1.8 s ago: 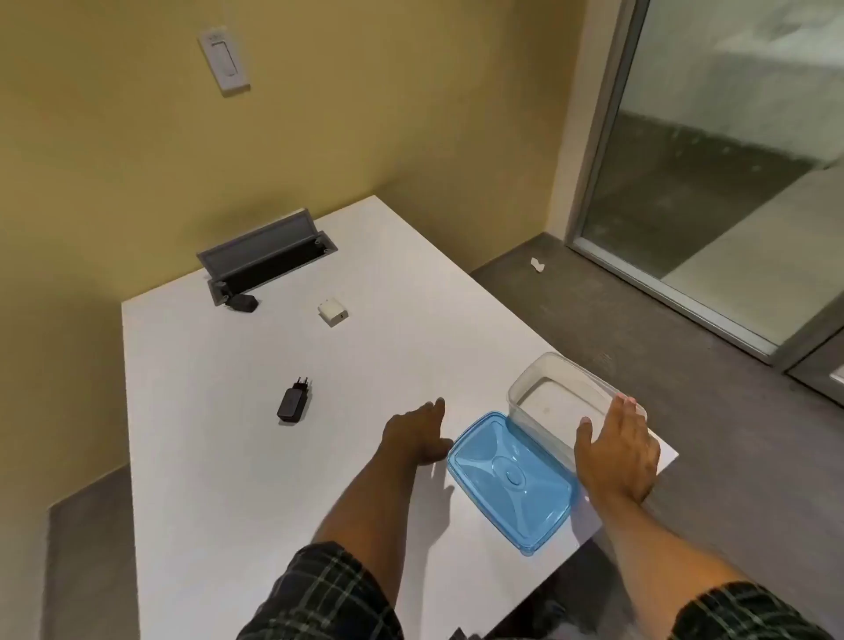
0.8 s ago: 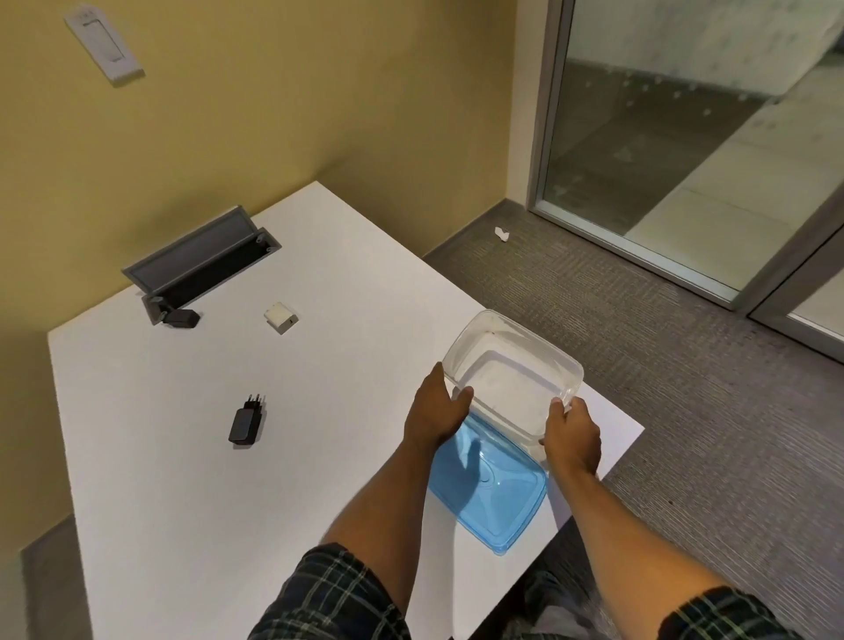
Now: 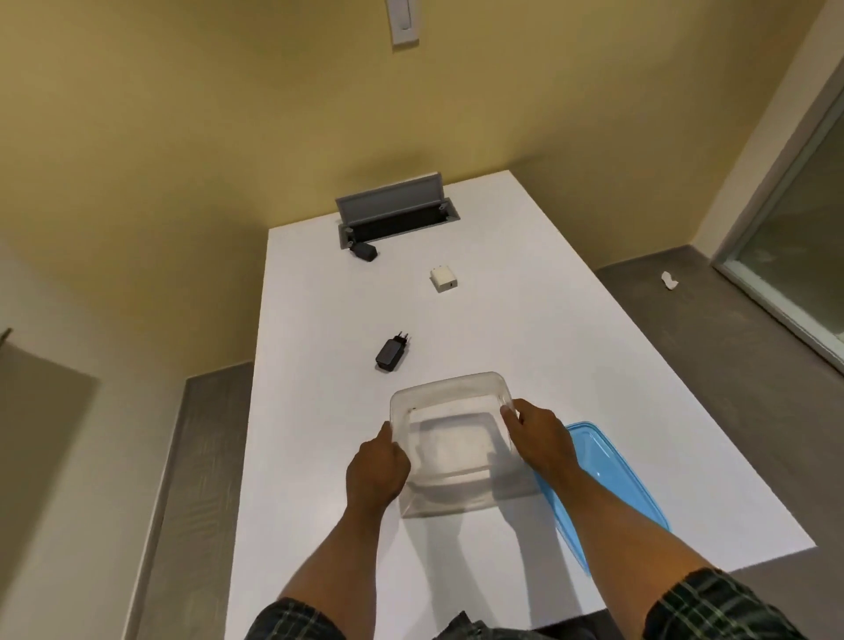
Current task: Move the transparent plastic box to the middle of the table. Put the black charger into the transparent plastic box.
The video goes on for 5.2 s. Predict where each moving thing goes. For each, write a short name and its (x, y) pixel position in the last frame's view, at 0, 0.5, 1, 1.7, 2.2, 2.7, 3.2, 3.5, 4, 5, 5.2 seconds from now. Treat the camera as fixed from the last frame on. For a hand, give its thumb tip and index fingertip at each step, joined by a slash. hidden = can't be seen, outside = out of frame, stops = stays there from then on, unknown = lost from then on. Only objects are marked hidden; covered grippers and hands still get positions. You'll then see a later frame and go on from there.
transparent plastic box: (456, 438) (435, 477) (437, 486) (442, 480) stops
black charger: (392, 352) (392, 352) (392, 352) (392, 352) (392, 352) (392, 352) (395, 347) (396, 351) (400, 357) (408, 495) (414, 504)
left hand: (391, 447)/(394, 434) (366, 475)/(368, 472) (370, 471)/(372, 494) (371, 418)/(364, 431) (394, 370)/(383, 360) (401, 373)/(383, 348) (400, 360)/(383, 345) (395, 363)/(386, 350) (403, 357)/(389, 356) (408, 483)/(415, 471) (417, 497)/(418, 479)
right hand: (507, 405)/(511, 422) (481, 440)/(487, 449) (478, 442)/(490, 469) (477, 391)/(492, 428) (455, 355)/(457, 363) (456, 362)/(453, 336) (446, 368)/(448, 340) (448, 372)/(451, 348) (448, 375)/(456, 364) (464, 439)/(467, 416) (470, 443)/(467, 406)

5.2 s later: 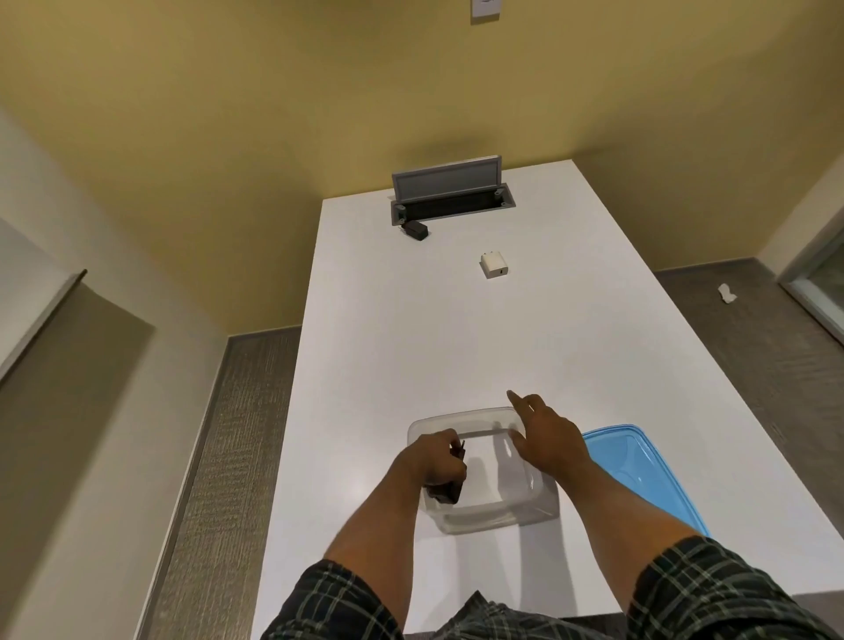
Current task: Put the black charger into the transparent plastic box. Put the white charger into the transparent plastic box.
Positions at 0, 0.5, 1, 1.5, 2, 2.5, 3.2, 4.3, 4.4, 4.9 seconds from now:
white charger: (493, 264) (493, 264) (493, 264) (493, 264) (493, 264) (493, 264) (493, 264) (493, 264) (495, 260) (485, 283)
left hand: (458, 473)/(458, 456) (468, 483)/(462, 460) (455, 488)/(445, 458) (439, 483)/(438, 457) (468, 428)/(459, 420) (451, 360)/(434, 325) (445, 322)/(431, 297) (436, 301)/(430, 283) stops
right hand: (513, 429)/(513, 393) (535, 441)/(515, 402) (530, 453)/(511, 403) (531, 453)/(514, 402) (504, 418)/(505, 388) (500, 375)/(505, 347) (487, 329)/(481, 305) (479, 271)/(490, 255) (483, 268)/(490, 254) (483, 288)/(491, 279)

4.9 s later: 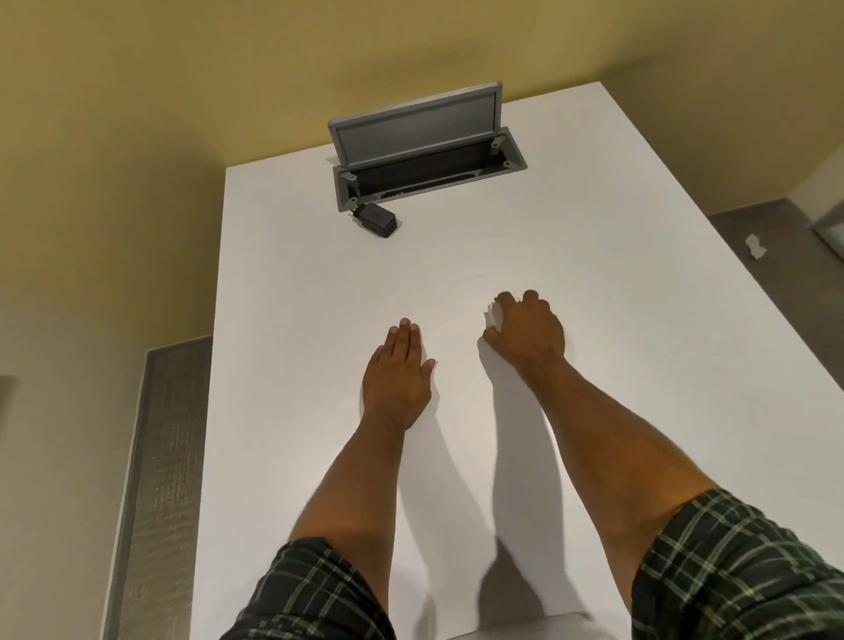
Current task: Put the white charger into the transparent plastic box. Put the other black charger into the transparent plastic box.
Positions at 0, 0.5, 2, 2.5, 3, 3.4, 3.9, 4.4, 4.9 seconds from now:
white charger: (497, 315) (521, 399) outside outside outside outside stops
left hand: (427, 360)/(408, 332) (463, 461)/(431, 420) outside outside outside outside/(461, 620) (426, 573)/(378, 465) (400, 443)/(365, 390) (384, 368)/(365, 341)
right hand: (498, 331)/(507, 311) (517, 429)/(526, 392) outside outside outside outside (497, 535)/(498, 508) (433, 399)/(439, 343) (402, 317)/(414, 283)

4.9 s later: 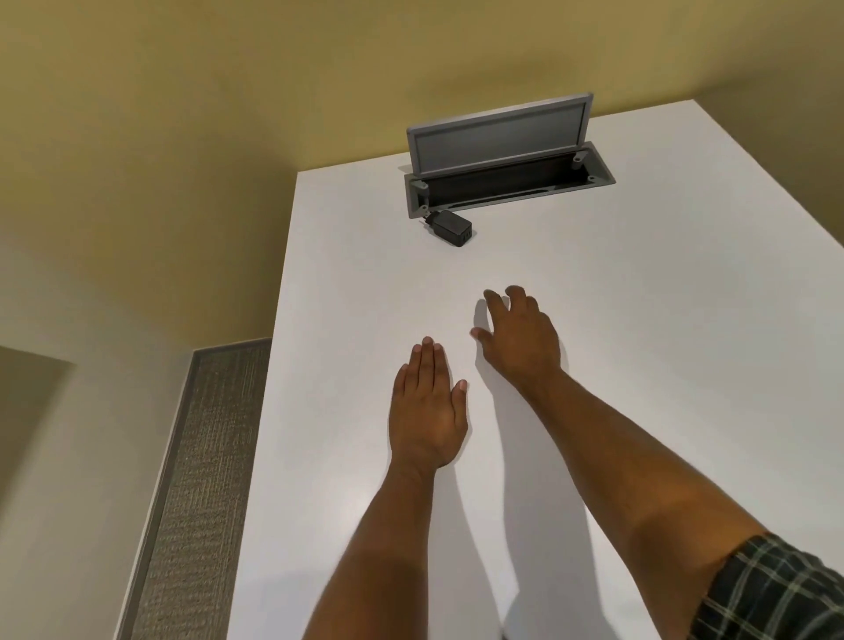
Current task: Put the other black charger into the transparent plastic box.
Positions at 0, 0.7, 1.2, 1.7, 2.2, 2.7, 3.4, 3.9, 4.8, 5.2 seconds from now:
black charger: (450, 227) (446, 227) (444, 242) (466, 297) (554, 425) (655, 628) outside outside outside outside
left hand: (457, 385)/(435, 354) (461, 336)/(438, 302) (459, 338)/(434, 306) (451, 374)/(443, 350) (464, 512)/(456, 451) outside/(531, 613) outside outside outside outside
right hand: (478, 330)/(493, 294) (440, 271)/(443, 225) (449, 266)/(455, 256) (473, 323)/(466, 315) (549, 449)/(581, 433) outside/(638, 581) outside outside outside outside

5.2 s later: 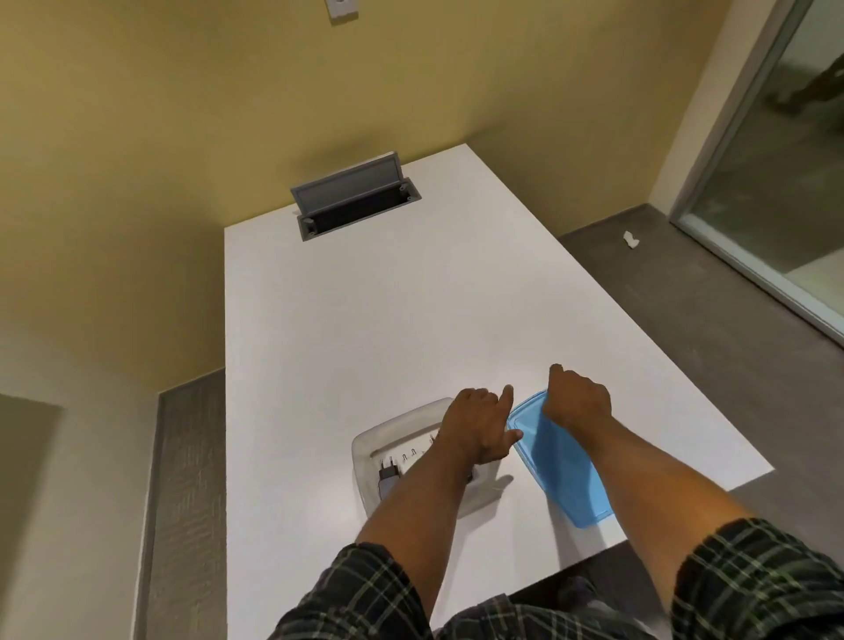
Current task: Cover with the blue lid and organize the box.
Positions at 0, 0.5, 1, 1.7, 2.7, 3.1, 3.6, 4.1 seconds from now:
blue plastic lid: (567, 462) (570, 458) (569, 433) (463, 353) (422, 444) (427, 447) stops
left hand: (515, 429)/(502, 389) (542, 459)/(522, 436) (553, 427)/(540, 410) (404, 328)/(424, 350) (364, 441)/(359, 437) (369, 446)/(358, 454) (384, 464)/(360, 431) (389, 531)/(357, 433)
right hand: (558, 400)/(559, 385) (582, 429)/(588, 413) (599, 409)/(600, 395) (489, 347)/(478, 329) (451, 413)/(459, 399) (452, 417)/(460, 400) (452, 417)/(447, 394) (466, 476)/(441, 396)

